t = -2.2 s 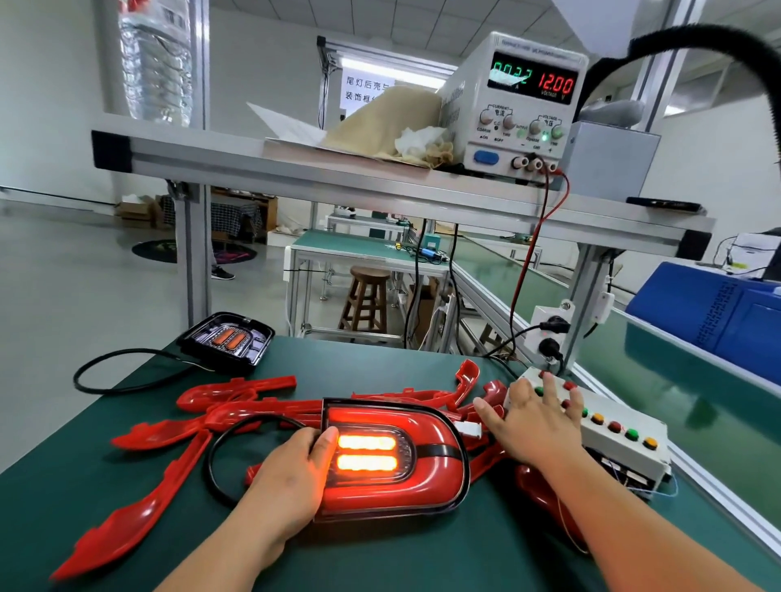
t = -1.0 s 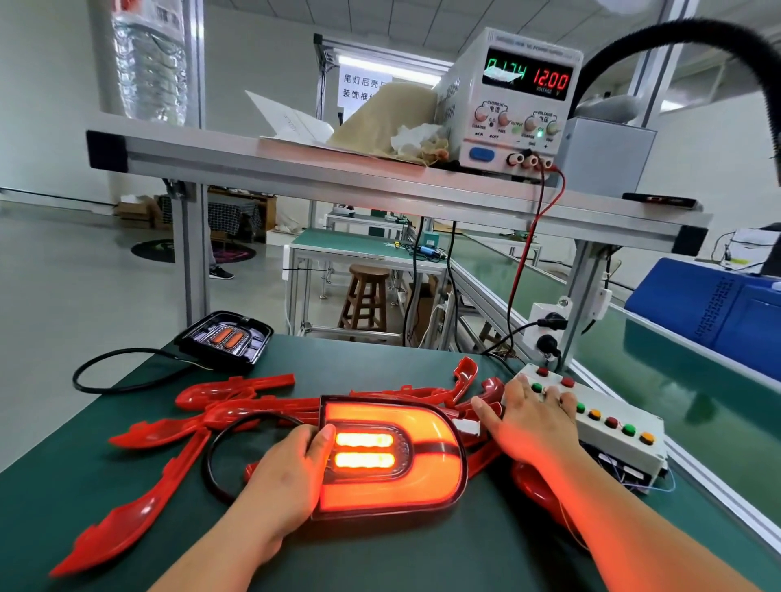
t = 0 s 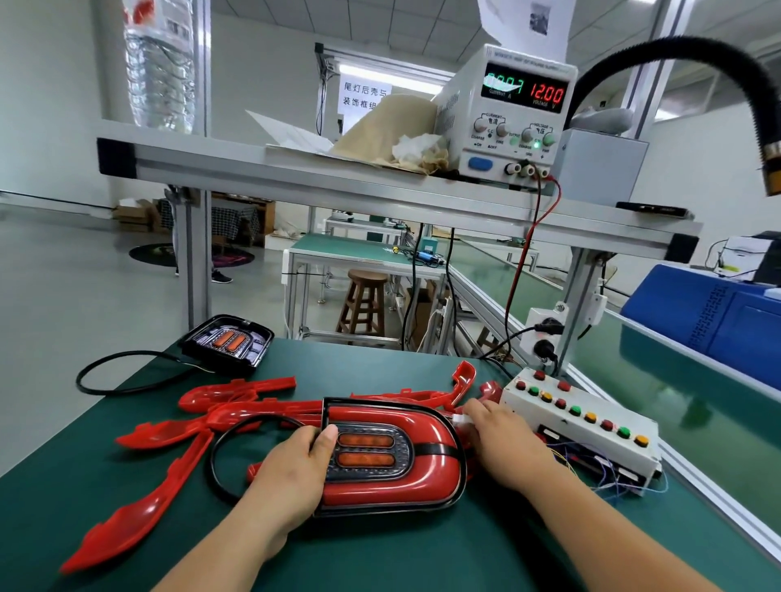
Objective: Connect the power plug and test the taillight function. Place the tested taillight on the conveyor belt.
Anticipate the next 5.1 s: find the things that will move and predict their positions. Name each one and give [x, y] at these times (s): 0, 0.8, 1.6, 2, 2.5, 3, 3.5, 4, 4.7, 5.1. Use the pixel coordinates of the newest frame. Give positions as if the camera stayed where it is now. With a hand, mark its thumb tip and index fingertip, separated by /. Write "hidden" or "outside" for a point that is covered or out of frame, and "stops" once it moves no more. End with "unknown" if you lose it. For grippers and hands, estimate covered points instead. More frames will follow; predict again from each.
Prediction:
red taillight with black cable: [390, 456] [389, 456] [400, 464] [441, 396] [357, 403] [398, 412] [652, 426] outside outside outside
white test plug with colored wires: [464, 422] [470, 411] hidden hidden hidden hidden hidden [475, 448] stops
left hand: [325, 414]/[336, 438] [325, 415]/[336, 436] [317, 396]/[336, 394] [250, 369]/[291, 356] [259, 385]/[335, 371] [368, 378]/[388, 373] [610, 365]/[618, 392] outside outside [726, 388]/[735, 391]
right hand: [469, 420]/[463, 414] [460, 407]/[459, 401] [402, 409]/[407, 396] [468, 355]/[450, 349] [406, 367]/[397, 371] [445, 381]/[448, 368] [715, 415]/[724, 406] outside outside outside

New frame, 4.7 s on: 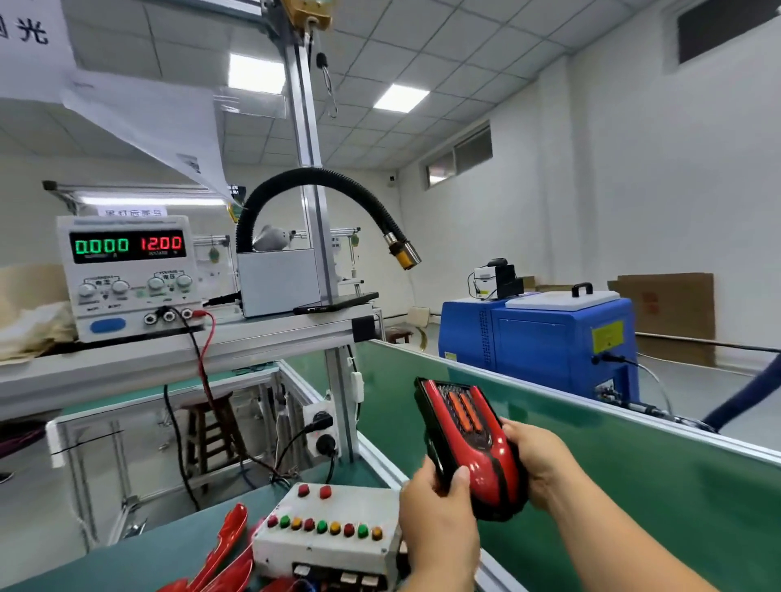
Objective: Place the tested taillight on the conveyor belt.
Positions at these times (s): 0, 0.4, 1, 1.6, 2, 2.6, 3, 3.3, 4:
red taillight with black cable: [471, 446] [459, 435] [585, 457] hidden hidden hidden hidden hidden hidden
left hand: [457, 465]/[458, 451] [422, 444]/[427, 445] [518, 467]/[519, 450] unknown
right hand: [498, 439]/[477, 429] [500, 428]/[495, 424] [661, 439]/[641, 448] unknown

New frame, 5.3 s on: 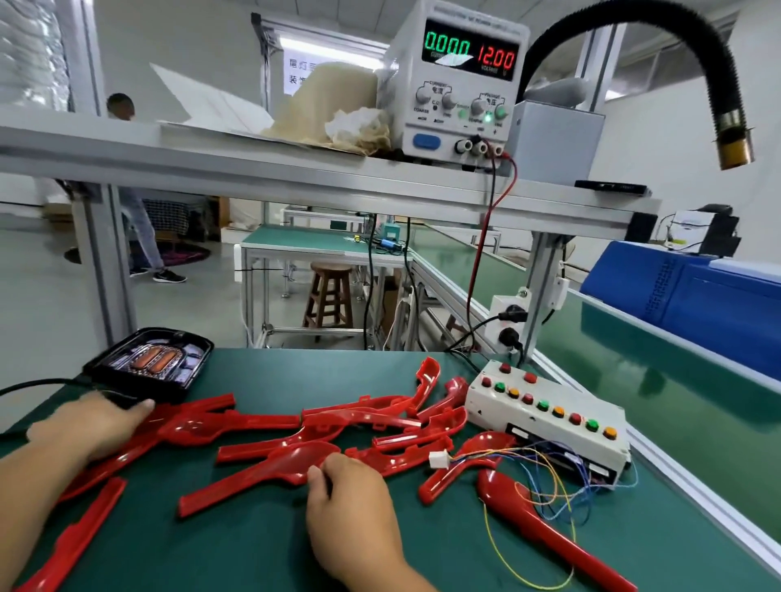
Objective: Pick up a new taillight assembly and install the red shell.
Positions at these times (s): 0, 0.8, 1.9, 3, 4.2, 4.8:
black taillight assembly with LED board: [151, 363] [160, 362] [336, 384] [252, 430] [290, 445] [292, 445]
curved red plastic shell: [400, 459] [400, 459] hidden [361, 463] [324, 464] [325, 465]
left hand: [147, 402]/[106, 404] [114, 350]/[114, 380] [314, 467]/[307, 424] [214, 425]/[251, 391] [261, 425]/[274, 399] [270, 434]/[272, 392]
right hand: [311, 460]/[327, 495] [311, 457]/[320, 484] [394, 403]/[361, 417] [343, 470]/[350, 453] [383, 407]/[378, 390] [377, 406]/[354, 404]

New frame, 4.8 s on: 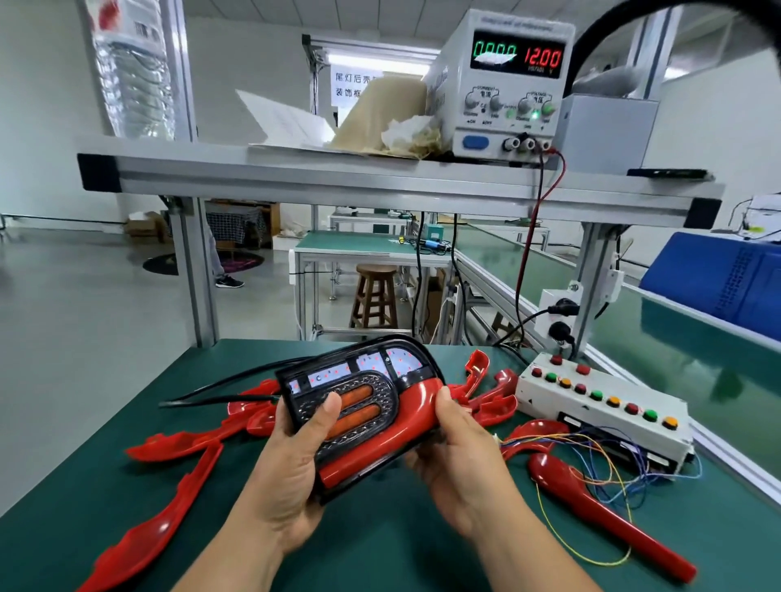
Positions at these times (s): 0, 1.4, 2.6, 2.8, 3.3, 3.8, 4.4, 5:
black taillight assembly with LED board: [362, 411] [369, 394] [384, 398] [381, 396] [386, 379] [391, 377] [383, 384] [383, 383]
curved red plastic shell: [388, 433] [397, 426] [406, 427] [404, 424] [399, 407] [402, 406] [398, 409] [392, 419]
left hand: [344, 402]/[341, 370] [365, 437]/[349, 378] [384, 447]/[356, 379] [355, 419]/[350, 369] [368, 421]/[359, 405] [366, 421]/[363, 400] [375, 422]/[363, 410] [367, 422]/[327, 377]
right hand: [433, 385]/[411, 384] [406, 396]/[426, 375] [428, 392]/[412, 384] [439, 381]/[409, 385] [462, 385]/[407, 387] [464, 389]/[409, 390] [454, 380]/[404, 390] [435, 385]/[401, 392]

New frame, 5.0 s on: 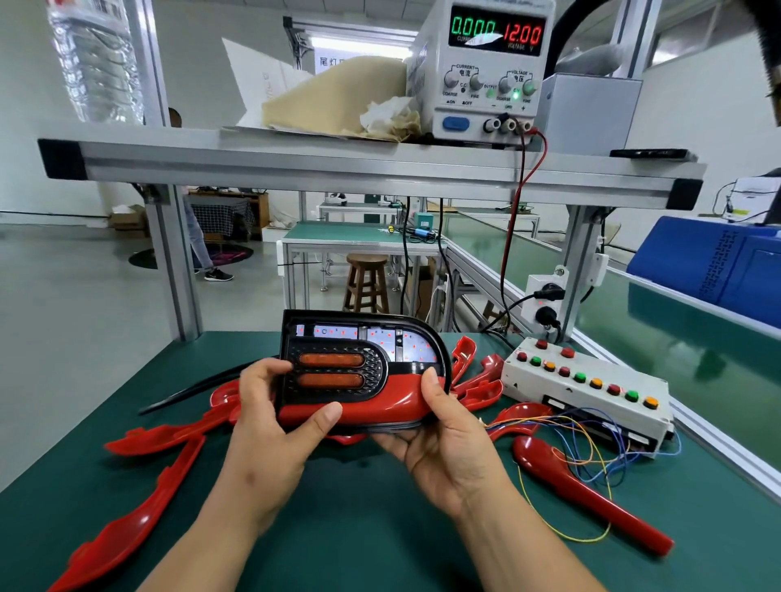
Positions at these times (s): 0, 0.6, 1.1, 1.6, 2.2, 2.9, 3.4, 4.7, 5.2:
black taillight assembly with LED board: [364, 370] [369, 369] [381, 374] [390, 369] [407, 366] [401, 371] [394, 403] [395, 431] [406, 443]
curved red plastic shell: [372, 405] [376, 404] [392, 403] [398, 399] [415, 390] [411, 395] [406, 431] [409, 448] [423, 464]
curved red plastic shell: [248, 412] [248, 412] [248, 412] [248, 412] [271, 405] [267, 425] [309, 301] [462, 370] [478, 380]
left hand: [346, 409]/[306, 365] [327, 392]/[332, 359] [322, 411]/[337, 369] [329, 405]/[348, 380] [242, 434]/[268, 392] [248, 449]/[282, 439] [307, 314]/[311, 214] [446, 371]/[473, 340] [457, 368]/[478, 323]
right hand: [416, 370]/[384, 378] [424, 367]/[397, 368] [416, 384]/[407, 369] [423, 383]/[416, 362] [456, 368]/[429, 366] [443, 370]/[425, 365] [439, 409]/[423, 390] [441, 412]/[418, 390] [457, 387]/[417, 383]

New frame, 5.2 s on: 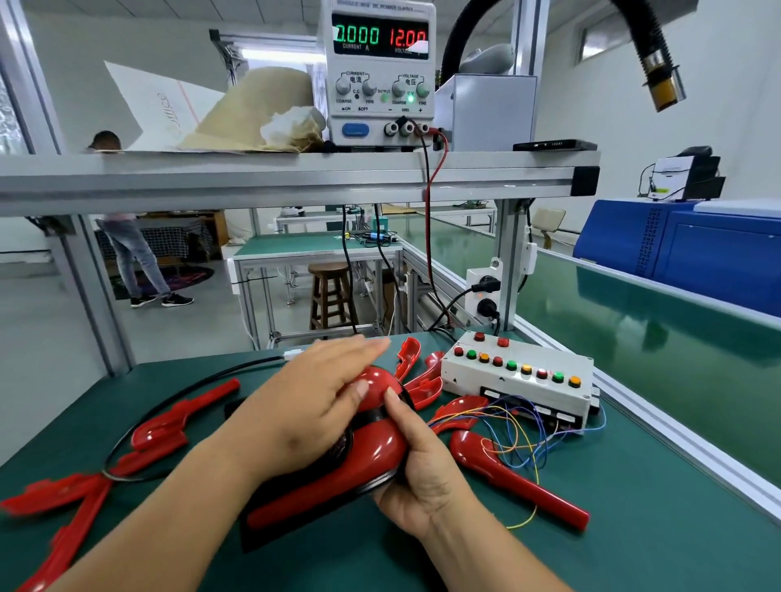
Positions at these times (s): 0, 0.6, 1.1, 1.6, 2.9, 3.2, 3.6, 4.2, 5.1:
black taillight assembly with LED board: [323, 458] [318, 445] [317, 445] [315, 455] [298, 472] [304, 463] [313, 464] [307, 466] [307, 449]
curved red plastic shell: [342, 476] [338, 475] [333, 474] [333, 481] [316, 506] [319, 500] [330, 501] [322, 504] [324, 483]
curved red plastic shell: [372, 386] [329, 389] [326, 393] [324, 400] [299, 428] [304, 420] [313, 420] [308, 421] [312, 406]
left hand: [367, 374]/[388, 326] [275, 413]/[285, 386] [266, 414]/[284, 390] [273, 424]/[289, 396] [267, 424]/[266, 428] [265, 418]/[254, 394] [262, 419]/[269, 404] [264, 411]/[262, 412] [232, 398]/[274, 400]
right hand: [374, 393]/[340, 393] [380, 392]/[336, 403] [382, 390]/[338, 402] [364, 399]/[374, 368] [350, 416]/[358, 410] [353, 410]/[377, 382] [357, 409]/[360, 398] [353, 412]/[354, 400] [370, 401]/[356, 408]

